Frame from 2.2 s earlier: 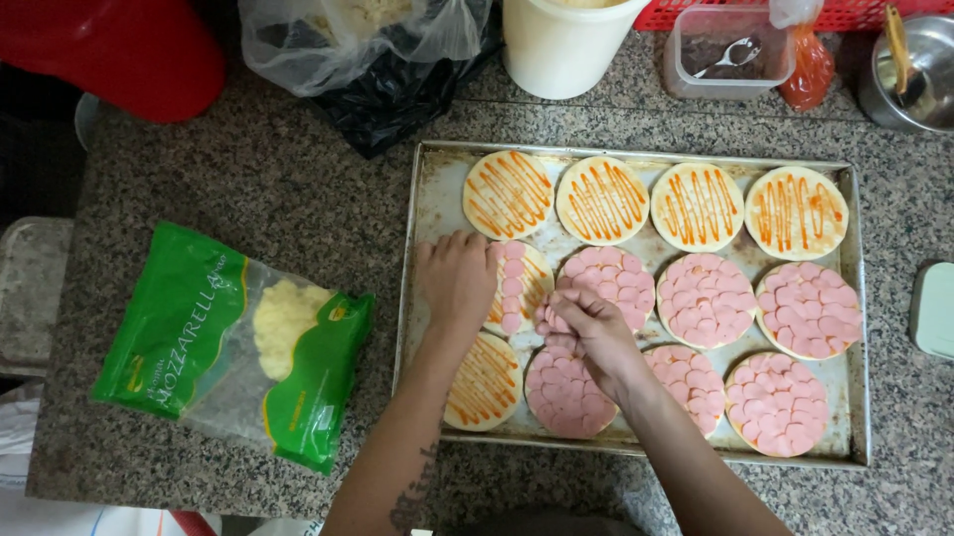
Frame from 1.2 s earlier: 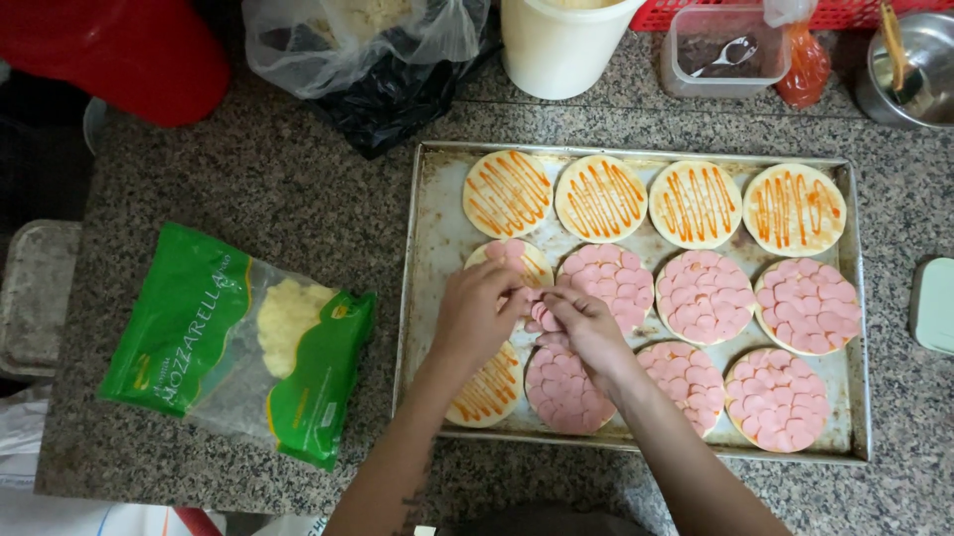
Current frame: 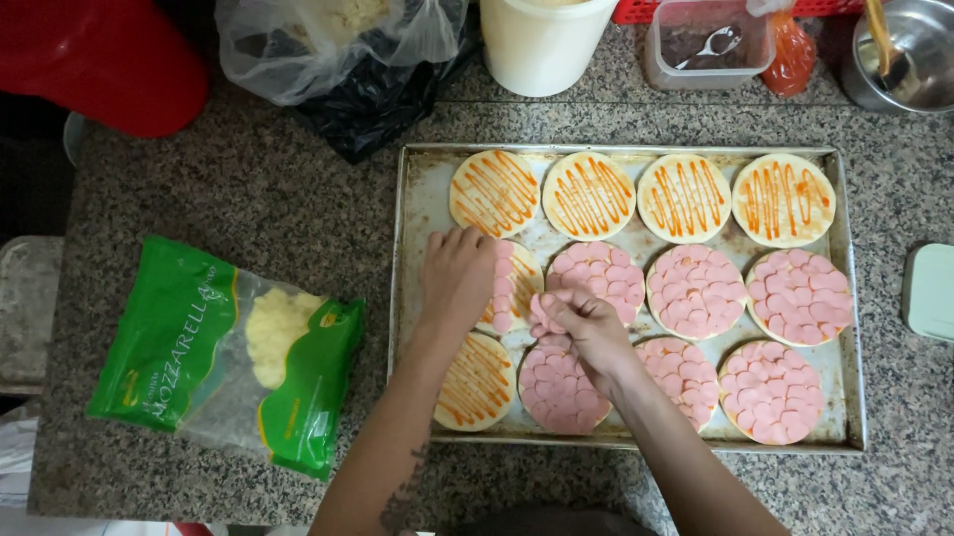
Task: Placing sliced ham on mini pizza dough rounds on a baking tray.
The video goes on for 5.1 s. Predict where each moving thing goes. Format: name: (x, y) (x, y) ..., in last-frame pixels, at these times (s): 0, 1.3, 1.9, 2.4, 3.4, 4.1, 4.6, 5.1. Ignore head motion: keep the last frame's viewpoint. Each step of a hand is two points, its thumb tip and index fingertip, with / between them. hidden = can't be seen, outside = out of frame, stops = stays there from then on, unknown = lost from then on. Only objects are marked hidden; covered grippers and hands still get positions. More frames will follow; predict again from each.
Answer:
handful of pink ham slices: (547, 311) (540, 313) (543, 307) (530, 313) (547, 309) (528, 307) stops
left hand: (490, 251)/(486, 254) (471, 262)/(463, 262) (484, 262)/(477, 269) (523, 310)/(518, 302) (461, 278)/(451, 286) (462, 278)/(448, 283) (507, 304)/(509, 300) (439, 291)/(432, 294)
right hand: (547, 298)/(538, 300) (538, 293)/(531, 295) (539, 289)/(533, 289) (530, 287)/(523, 290) (533, 309)/(536, 290) (541, 292)/(525, 285) (534, 304)/(522, 301) (543, 295)/(528, 292)

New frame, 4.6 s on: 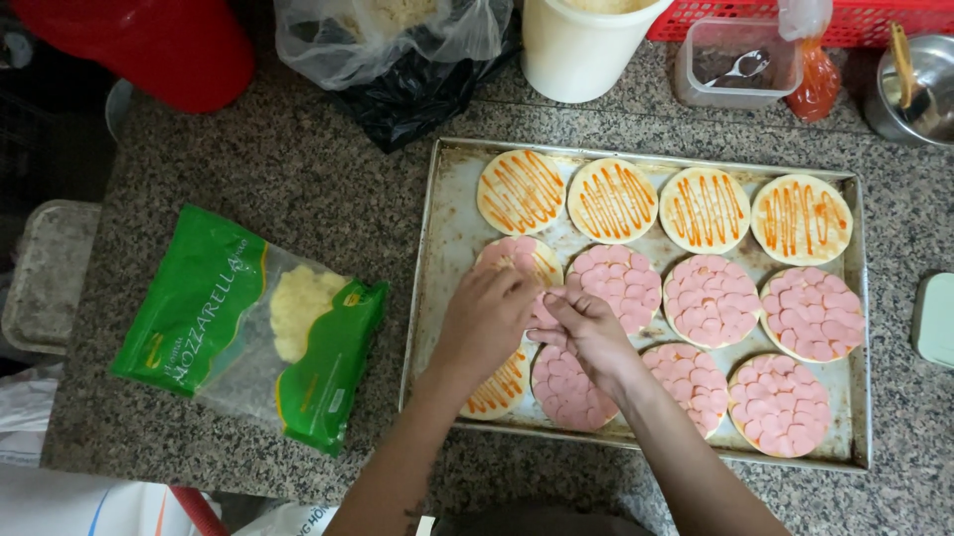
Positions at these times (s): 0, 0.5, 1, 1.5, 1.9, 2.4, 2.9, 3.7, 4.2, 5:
left hand: (531, 297)/(533, 292) (463, 280)/(456, 283) (486, 286)/(472, 289) (517, 302)/(514, 295) (515, 312)/(508, 311) (515, 313)/(511, 310) (495, 304)/(489, 304) (529, 314)/(526, 311) (503, 315)/(501, 314) (524, 310)/(520, 307)

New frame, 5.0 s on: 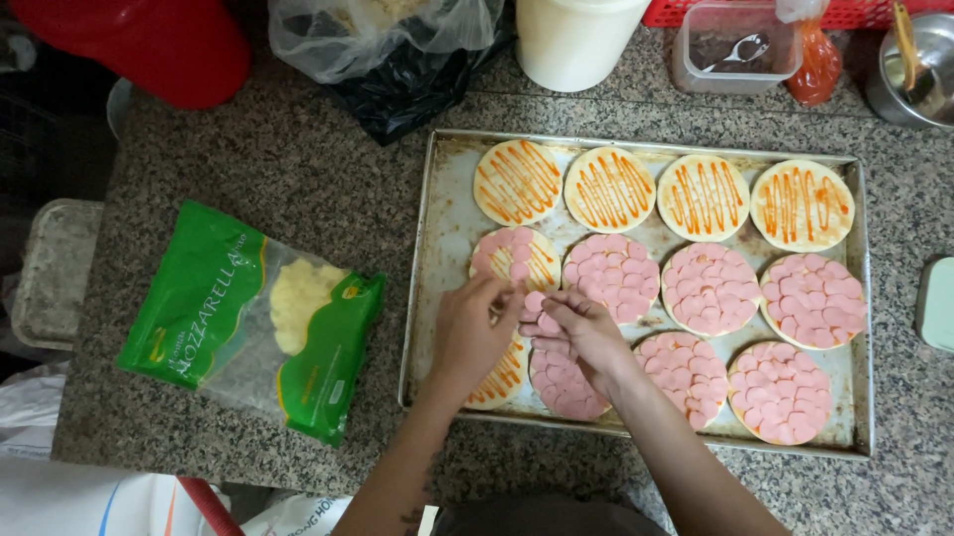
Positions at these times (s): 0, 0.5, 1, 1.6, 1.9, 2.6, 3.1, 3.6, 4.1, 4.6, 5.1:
left hand: (519, 301)/(515, 298) (492, 254)/(483, 262) (504, 252)/(495, 259) (536, 296)/(527, 295) (500, 292)/(490, 293) (503, 266)/(492, 269) (536, 293)/(536, 286) (488, 278)/(480, 284) (499, 286)/(489, 292) (531, 293)/(534, 287) (481, 263)/(470, 269)
right hand: (543, 300)/(537, 298) (552, 298)/(537, 275) (553, 302)/(539, 288) (548, 291)/(544, 293) (547, 294)/(540, 295) (556, 297)/(548, 288) (562, 283)/(546, 290) (560, 290)/(553, 284) (553, 298)/(546, 288) (549, 294)/(540, 288) (561, 284)/(553, 285)

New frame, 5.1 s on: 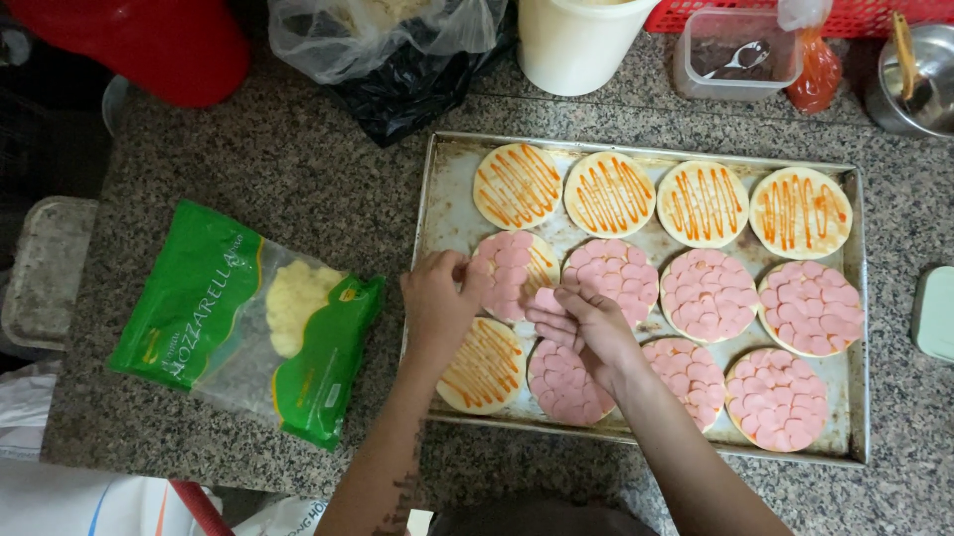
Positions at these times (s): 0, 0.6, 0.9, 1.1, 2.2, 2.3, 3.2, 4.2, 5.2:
left hand: (481, 266)/(470, 272) (493, 261)/(482, 266) (523, 297)/(521, 294) (490, 279)/(483, 276) (533, 269)/(529, 267) (530, 254)/(527, 248) (532, 230)/(524, 230) (797, 470)/(797, 449) outside
right hand: (561, 288)/(553, 289) (556, 291)/(546, 288) (549, 295)/(540, 289) (553, 293)/(541, 289) (577, 280)/(558, 283) (583, 282)/(563, 284) (592, 280)/(570, 279) (823, 314)/(764, 291) outside

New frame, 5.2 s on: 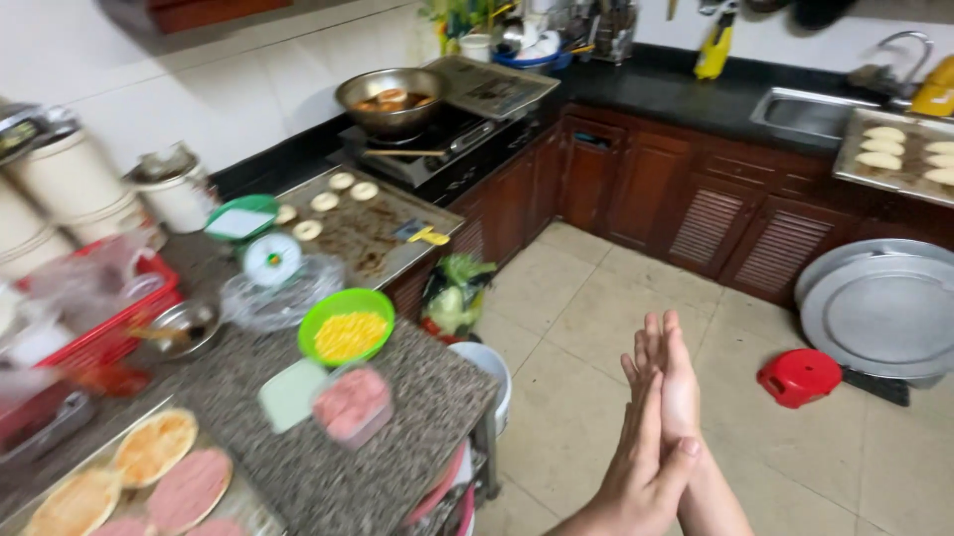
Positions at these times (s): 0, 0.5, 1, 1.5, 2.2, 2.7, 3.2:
left hand: (687, 445)/(662, 371) (723, 249)/(735, 253) outside outside outside outside outside
right hand: (675, 331)/(666, 311) (723, 279)/(709, 279) outside outside unknown

